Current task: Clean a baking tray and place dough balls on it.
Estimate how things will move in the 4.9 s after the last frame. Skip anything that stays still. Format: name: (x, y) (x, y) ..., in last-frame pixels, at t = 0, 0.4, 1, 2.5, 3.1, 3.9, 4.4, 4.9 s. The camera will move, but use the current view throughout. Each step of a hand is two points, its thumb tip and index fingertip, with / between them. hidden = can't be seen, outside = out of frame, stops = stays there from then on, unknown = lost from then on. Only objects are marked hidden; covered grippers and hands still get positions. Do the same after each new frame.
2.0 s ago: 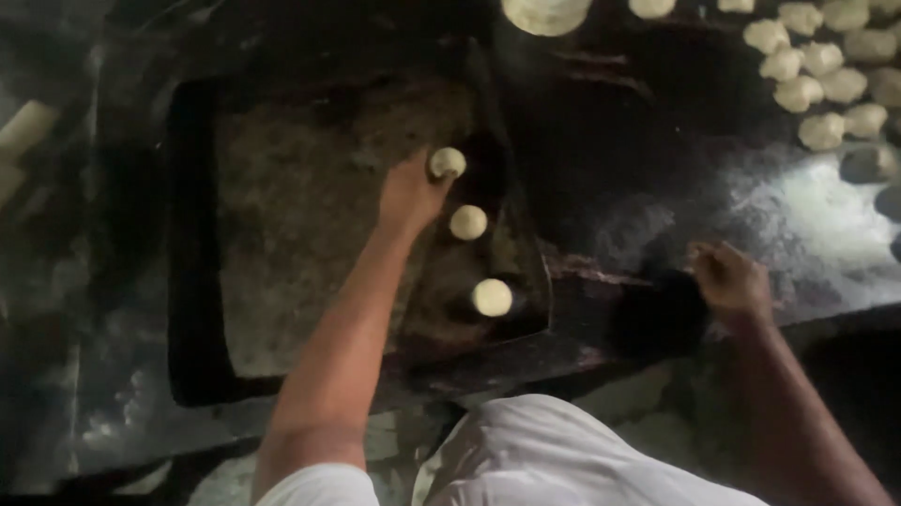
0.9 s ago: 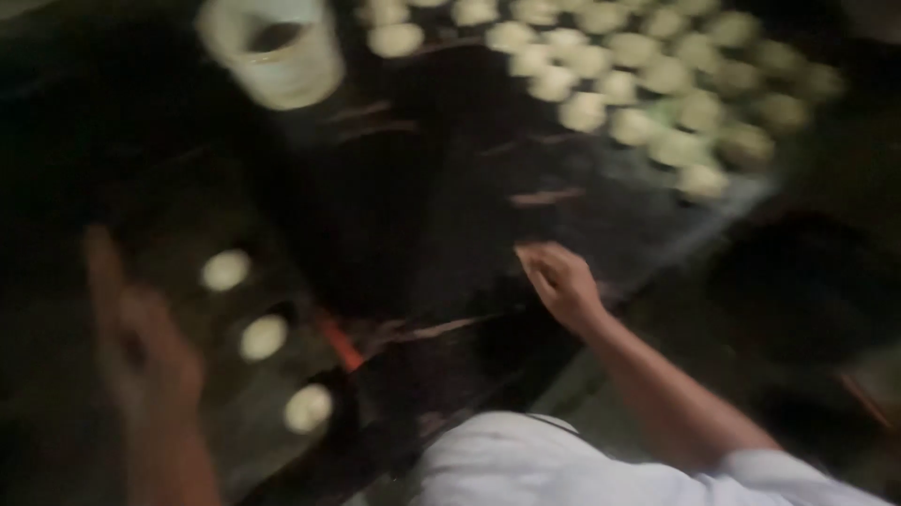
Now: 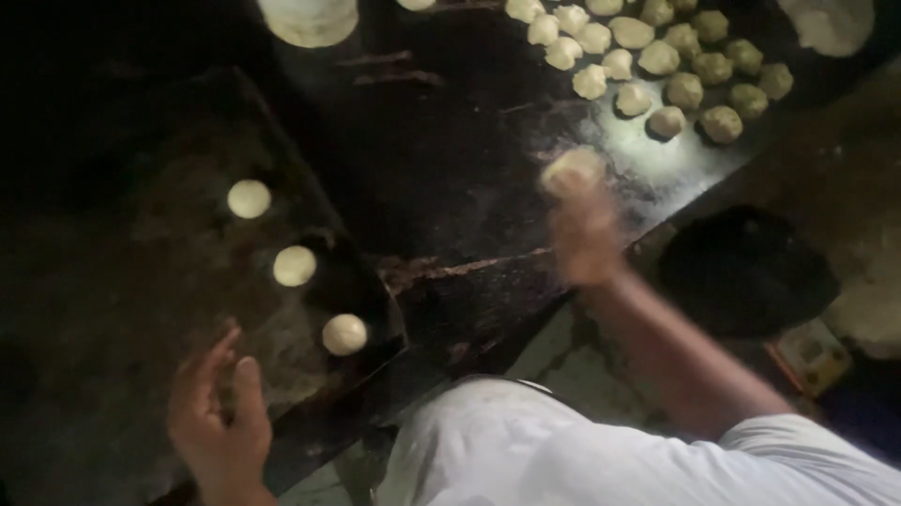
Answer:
pale dough ball: (572, 171) (510, 224) (510, 223) (295, 191) (256, 318) (154, 226) (216, 147) (205, 139)
left hand: (238, 350)/(223, 331) (231, 374)/(222, 353) (249, 376)/(247, 359) (215, 261)/(176, 87) (18, 370)/outside outside outside outside
right hand: (573, 206)/(572, 181) (511, 174)/(519, 196) (522, 215)/(543, 185) (325, 183)/(306, 181) (221, 292)/(212, 230) (192, 232)/(167, 174) (234, 150)/(198, 110) (215, 139)/(171, 84)

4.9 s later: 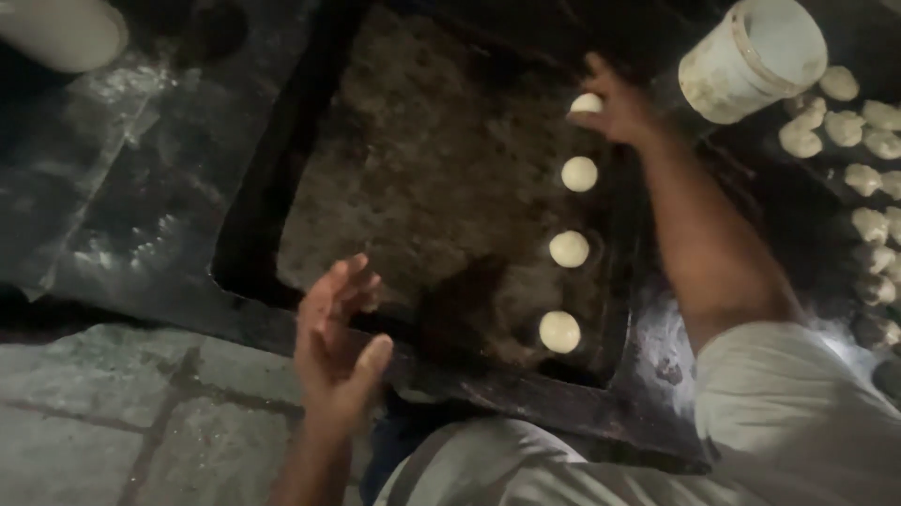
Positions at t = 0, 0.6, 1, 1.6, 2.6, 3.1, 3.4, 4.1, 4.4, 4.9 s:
pale dough ball: hidden hidden hidden outside (748, 361) (717, 352) (712, 334) outside (894, 412) outside
left hand: (381, 331)/(336, 265) (381, 342)/(366, 291) (405, 311)/(409, 284) (508, 304)/(509, 278) (548, 328)/(553, 318) (524, 337)/(530, 323) (635, 342)/(640, 311) outside outside outside
right hand: (581, 110)/(600, 51) (609, 67)/(597, 80) (701, 262)/(735, 233) (870, 387)/(885, 388) (796, 307)/(830, 291) (751, 352)/(771, 340) (698, 338)/(726, 301) outside (882, 384)/(852, 324) outside

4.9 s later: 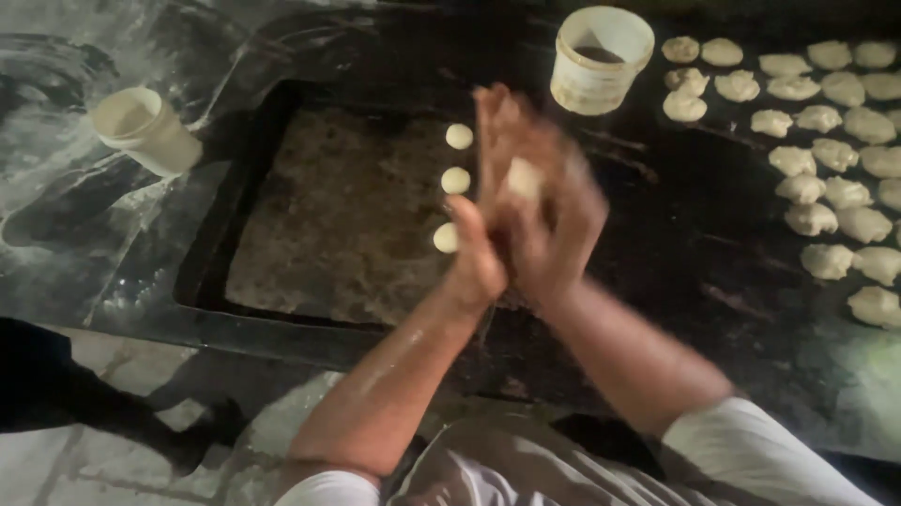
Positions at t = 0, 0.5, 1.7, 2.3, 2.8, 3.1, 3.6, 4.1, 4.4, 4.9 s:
pale dough ball: (524, 179) (452, 184) (355, 289) (389, 297) (385, 297) (395, 297) (383, 299) stops
pale dough ball: (874, 305) (874, 305) (874, 305) (874, 305) (874, 305) (874, 305) (874, 305) (878, 313) (863, 294) (649, 297)
left hand: (430, 207)/(464, 103) (339, 218)/(390, 98) (308, 242)/(306, 213) (388, 320)/(401, 284) (393, 325)/(392, 267) (412, 329)/(387, 277) (315, 333)/(298, 291) (351, 319)/(347, 283) (368, 308)/(370, 283) (381, 295)/(381, 288)
right hand: (503, 197)/(496, 163) (418, 211)/(433, 178) (394, 309)/(384, 262) (584, 331)/(593, 307) (612, 342)/(615, 318) (620, 333)/(617, 315) (685, 329)/(685, 307) (869, 315)/(879, 309) (873, 299)/(885, 297) (675, 249)/(691, 268)

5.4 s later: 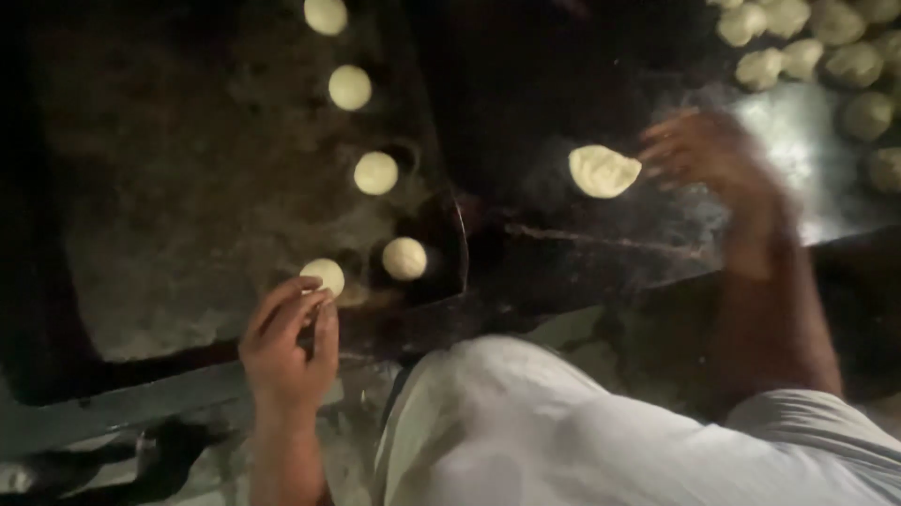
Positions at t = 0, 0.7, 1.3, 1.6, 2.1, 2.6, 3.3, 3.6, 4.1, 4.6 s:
pale dough ball: (604, 170) (486, 265) (564, 214) (574, 200) (540, 230) (415, 340) (62, 463) outside outside outside
left hand: (321, 309)/(317, 298) (432, 161)/(404, 102) (372, 277)/(362, 251) (318, 292)/(317, 274) (428, 294)/(435, 136) (232, 292)/(236, 56) outside outside outside outside
right hand: (655, 134)/(638, 142) (472, 199)/(457, 164) (562, 215)/(557, 184) (578, 187)/(585, 176) (499, 252)/(500, 203) (393, 120)/(365, 35) (189, 347)/(184, 284) (124, 379)/(119, 298) outside/(39, 389) outside

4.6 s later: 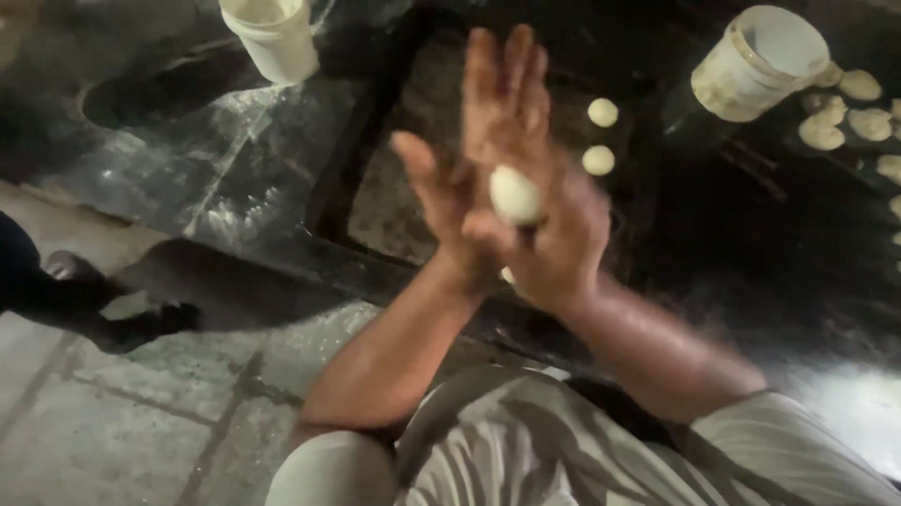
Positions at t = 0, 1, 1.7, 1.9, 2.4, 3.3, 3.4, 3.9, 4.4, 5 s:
pale dough ball: (515, 194) (454, 247) (445, 237) (444, 232) (437, 236) stops
pale dough ball: outside outside outside outside outside outside (794, 301) (739, 303) (744, 306) (758, 249)
left hand: (386, 148)/(481, 43) (455, 247)/(457, 231) (453, 253)/(442, 218) (447, 247)/(446, 215) (440, 239)/(405, 198) (465, 247)/(440, 210) (488, 243)/(474, 215) (536, 231)/(526, 204) (556, 250)/(552, 226) (750, 143)/(773, 88)
right hand: (489, 190)/(518, 138) (707, 305)/(710, 288) (741, 319)/(740, 312) (745, 316)/(744, 310) (764, 310)/(773, 291) outside (800, 315)/(827, 294) (752, 255)/(781, 235) (747, 307)/(767, 284) (798, 235)/(765, 189)

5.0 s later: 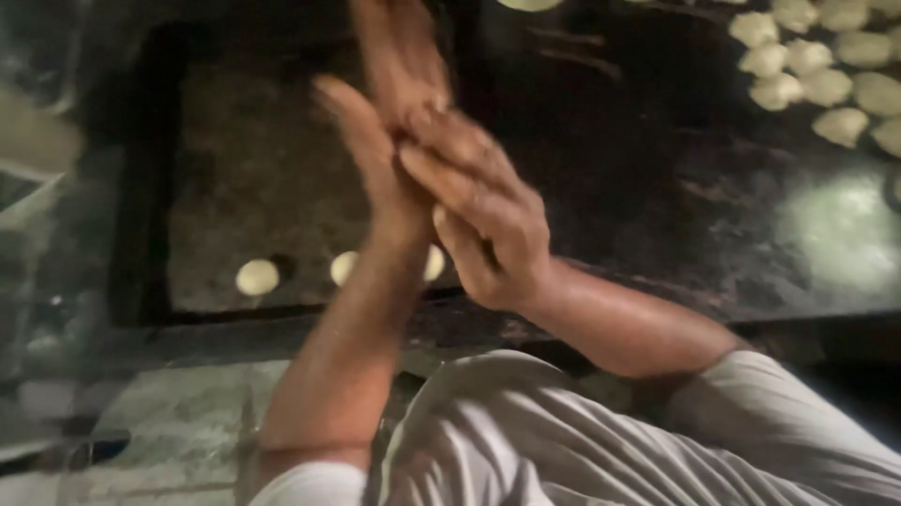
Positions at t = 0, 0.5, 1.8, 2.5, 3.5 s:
pale dough ball: (539, 176) (405, 105) (181, 235) (91, 211) (180, 280)
left hand: (367, 114)/(399, 30) (306, 134)/(333, 23) (34, 238)/(68, 92) outside/(14, 138) (197, 285)/(164, 248)
right hand: (442, 199)/(412, 155) (393, 117)/(378, 57) (156, 237)/(159, 178) (35, 271)/(53, 193) (426, 202)/(416, 172)

